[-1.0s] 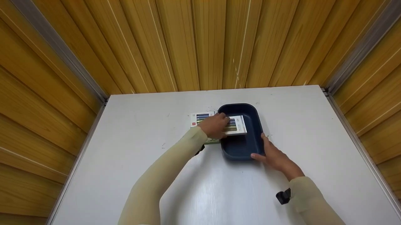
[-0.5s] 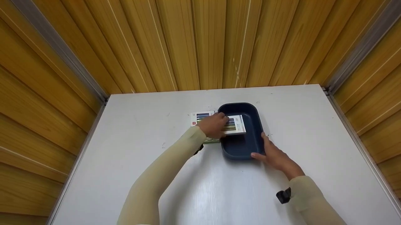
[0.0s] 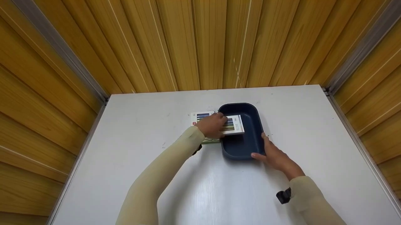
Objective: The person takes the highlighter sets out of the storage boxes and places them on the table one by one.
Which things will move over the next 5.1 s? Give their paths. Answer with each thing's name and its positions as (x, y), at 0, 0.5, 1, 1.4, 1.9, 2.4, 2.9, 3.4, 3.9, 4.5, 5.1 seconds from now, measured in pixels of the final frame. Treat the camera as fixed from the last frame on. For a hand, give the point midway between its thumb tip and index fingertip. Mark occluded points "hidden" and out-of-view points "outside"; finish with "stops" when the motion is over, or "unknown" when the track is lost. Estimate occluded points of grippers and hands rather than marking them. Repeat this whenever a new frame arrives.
white highlighter set box: (228, 126) (227, 125) (226, 125) (224, 125) (223, 125) (222, 126) (220, 126) (219, 127) (217, 127) (214, 128) (211, 129)
left hand: (229, 130) (227, 129) (226, 128) (226, 128) (224, 129) (223, 130) (222, 130) (221, 130) (220, 131) (217, 131) (216, 133)

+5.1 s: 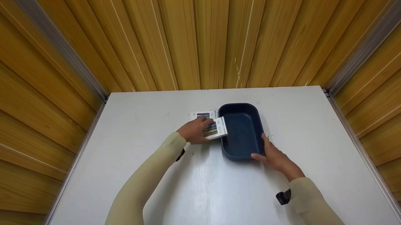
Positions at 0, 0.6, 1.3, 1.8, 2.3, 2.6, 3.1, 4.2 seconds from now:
white highlighter set box: (212, 129) (210, 131) (206, 133) (204, 137) (205, 142) (207, 144) (208, 150) (208, 152)
left hand: (216, 133) (212, 134) (209, 136) (207, 141) (208, 146) (209, 148) (209, 153) (209, 154)

